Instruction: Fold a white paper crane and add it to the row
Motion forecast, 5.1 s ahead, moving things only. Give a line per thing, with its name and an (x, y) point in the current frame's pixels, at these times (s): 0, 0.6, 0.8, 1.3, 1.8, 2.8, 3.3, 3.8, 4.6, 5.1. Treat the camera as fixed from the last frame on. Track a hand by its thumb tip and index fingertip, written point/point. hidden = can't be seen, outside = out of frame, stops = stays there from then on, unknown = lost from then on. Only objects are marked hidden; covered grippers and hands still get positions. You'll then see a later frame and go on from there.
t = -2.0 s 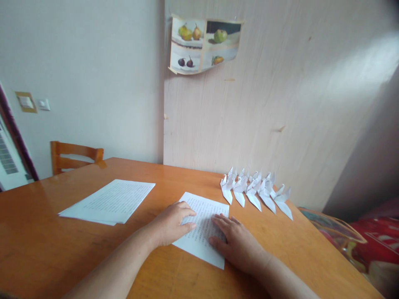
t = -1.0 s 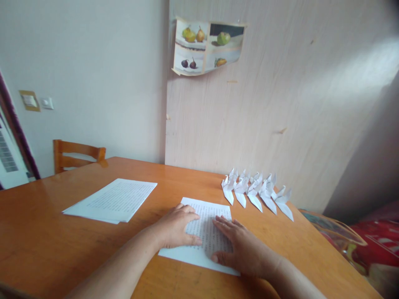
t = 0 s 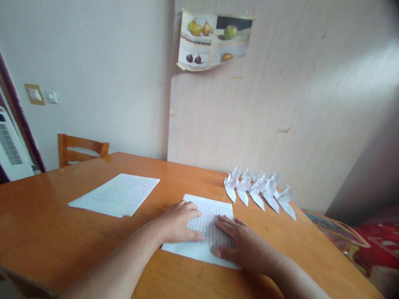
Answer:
white sheet of paper with writing on one side: (206, 228) (206, 226) (206, 226) (207, 225) (207, 225) (210, 224) (214, 218) (215, 225) (213, 220) (213, 217)
left hand: (205, 242)/(205, 217) (205, 256)/(207, 219) (203, 257)/(207, 220) (203, 258)/(206, 221) (201, 256)/(207, 217) (203, 254)/(205, 214) (199, 216)/(198, 220) (201, 221)/(202, 216) (205, 221)/(210, 210) (205, 230)/(215, 223)
right hand: (217, 257)/(215, 221) (218, 253)/(215, 222) (218, 251)/(215, 223) (217, 247)/(214, 224) (217, 244)/(215, 223) (225, 232)/(222, 230) (238, 213)/(231, 224) (261, 198)/(256, 199) (223, 234)/(217, 220) (227, 233)/(220, 224)

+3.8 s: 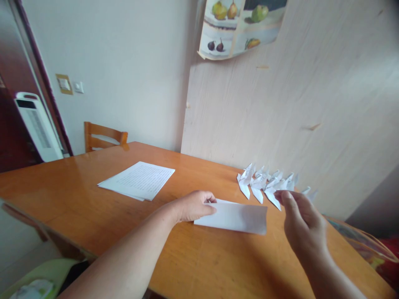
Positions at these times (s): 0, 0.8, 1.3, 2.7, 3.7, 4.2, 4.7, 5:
left hand: (217, 211)/(217, 207) (221, 212)/(226, 202) (220, 220)/(230, 215) (228, 242)/(225, 229) (228, 244)/(225, 224) stops
right hand: (283, 195)/(276, 196) (238, 227)/(232, 213) (241, 226)/(234, 216) (239, 240)/(239, 229) (244, 242)/(237, 224) unknown

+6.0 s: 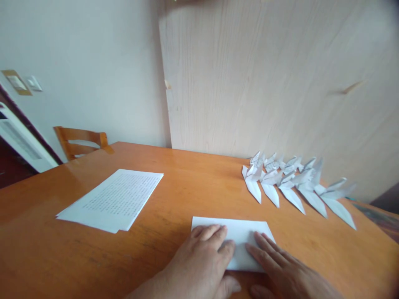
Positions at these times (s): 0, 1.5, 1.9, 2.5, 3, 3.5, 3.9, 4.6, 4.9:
white sheet of paper with writing on one side: (234, 242) (237, 245) (236, 245) (238, 249) (238, 246) (237, 243) (239, 247) (238, 241) (237, 241)
left hand: (242, 287)/(236, 246) (227, 261)/(235, 237) (228, 261)/(236, 237) (229, 260)/(236, 238) (227, 260)/(235, 237) (227, 261)/(236, 239) (229, 265)/(237, 241) (255, 267)/(234, 236) (250, 269)/(234, 235)
right hand: (263, 283)/(249, 250) outside/(253, 245) outside/(254, 244) outside/(234, 264) outside/(271, 273) outside/(293, 278) (271, 255)/(275, 268) (259, 250)/(261, 261) (258, 248)/(257, 257)

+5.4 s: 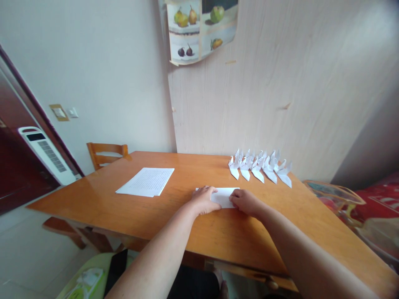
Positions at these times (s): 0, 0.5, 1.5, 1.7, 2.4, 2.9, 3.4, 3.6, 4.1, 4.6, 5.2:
left hand: (220, 207)/(217, 193) (209, 209)/(205, 188) (190, 199)/(191, 187) (202, 200)/(206, 197) (206, 205)/(207, 202) (206, 205)/(206, 201) (205, 205)/(206, 202) (205, 205)/(206, 202) (203, 205)/(205, 202) (215, 185)/(216, 185) (227, 171)/(226, 168)
right hand: (232, 199)/(233, 205) (232, 200)/(234, 204) (231, 200)/(233, 205) (230, 202)/(232, 205) (219, 207)/(223, 205) (220, 209)/(224, 205) (234, 209)/(237, 208) (241, 209)/(244, 208) (249, 200)/(252, 199) (246, 185)/(248, 188) (242, 171)/(243, 176)

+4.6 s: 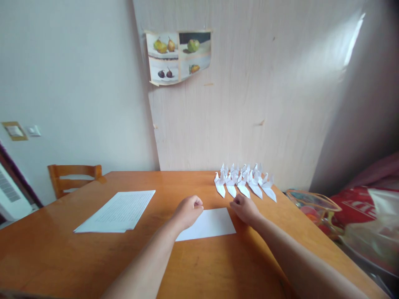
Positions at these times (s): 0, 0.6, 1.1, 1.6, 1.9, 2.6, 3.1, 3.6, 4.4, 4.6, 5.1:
white paper crane: (220, 184) (220, 184) (221, 185) (212, 188) (201, 199) (202, 204) (201, 205) (201, 205) (199, 202) (198, 201) (198, 196)
left hand: (200, 208)/(202, 208) (213, 189)/(212, 186) (220, 186)/(218, 184) (208, 186)/(209, 186) (199, 200)/(198, 199) (201, 204)/(203, 203) (202, 204)/(204, 202) (202, 204)/(204, 202) (200, 199)/(201, 199) (200, 199)/(200, 198) (197, 196)/(199, 195)
right hand: (233, 205)/(235, 207) (228, 189)/(229, 194) (228, 188)/(230, 193) (227, 189)/(230, 193) (220, 189)/(221, 193) (210, 198)/(209, 196) (208, 195)/(209, 195) (210, 193)/(211, 192) (210, 190)/(206, 188) (211, 187)/(206, 184) (210, 193)/(203, 186)

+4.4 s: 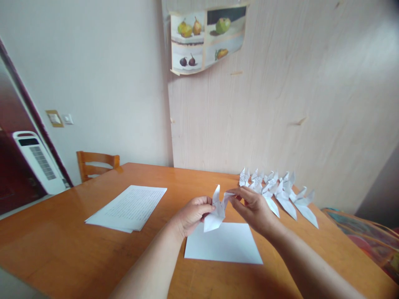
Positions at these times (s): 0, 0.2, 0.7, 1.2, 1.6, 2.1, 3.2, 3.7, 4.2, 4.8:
white paper crane: (216, 213) (216, 212) (215, 206) (217, 208) (216, 207) (217, 205) (217, 206) (216, 208) (218, 208) (230, 195)
left hand: (218, 210)/(219, 208) (217, 209)/(217, 207) (215, 205)/(216, 203) (217, 203)/(215, 202) (216, 203)/(215, 203) (217, 199)/(216, 199) (217, 202)/(215, 201) (215, 204)/(213, 203) (215, 207)/(215, 204) (226, 193)/(227, 191)
right hand: (232, 199)/(226, 196) (233, 197)/(226, 192) (231, 204)/(223, 194) (237, 197)/(231, 187) (234, 189)/(234, 199) (235, 194)/(233, 198) (239, 188)/(236, 198) (254, 186)/(250, 195) (267, 215)/(268, 224) (264, 214)/(271, 228)

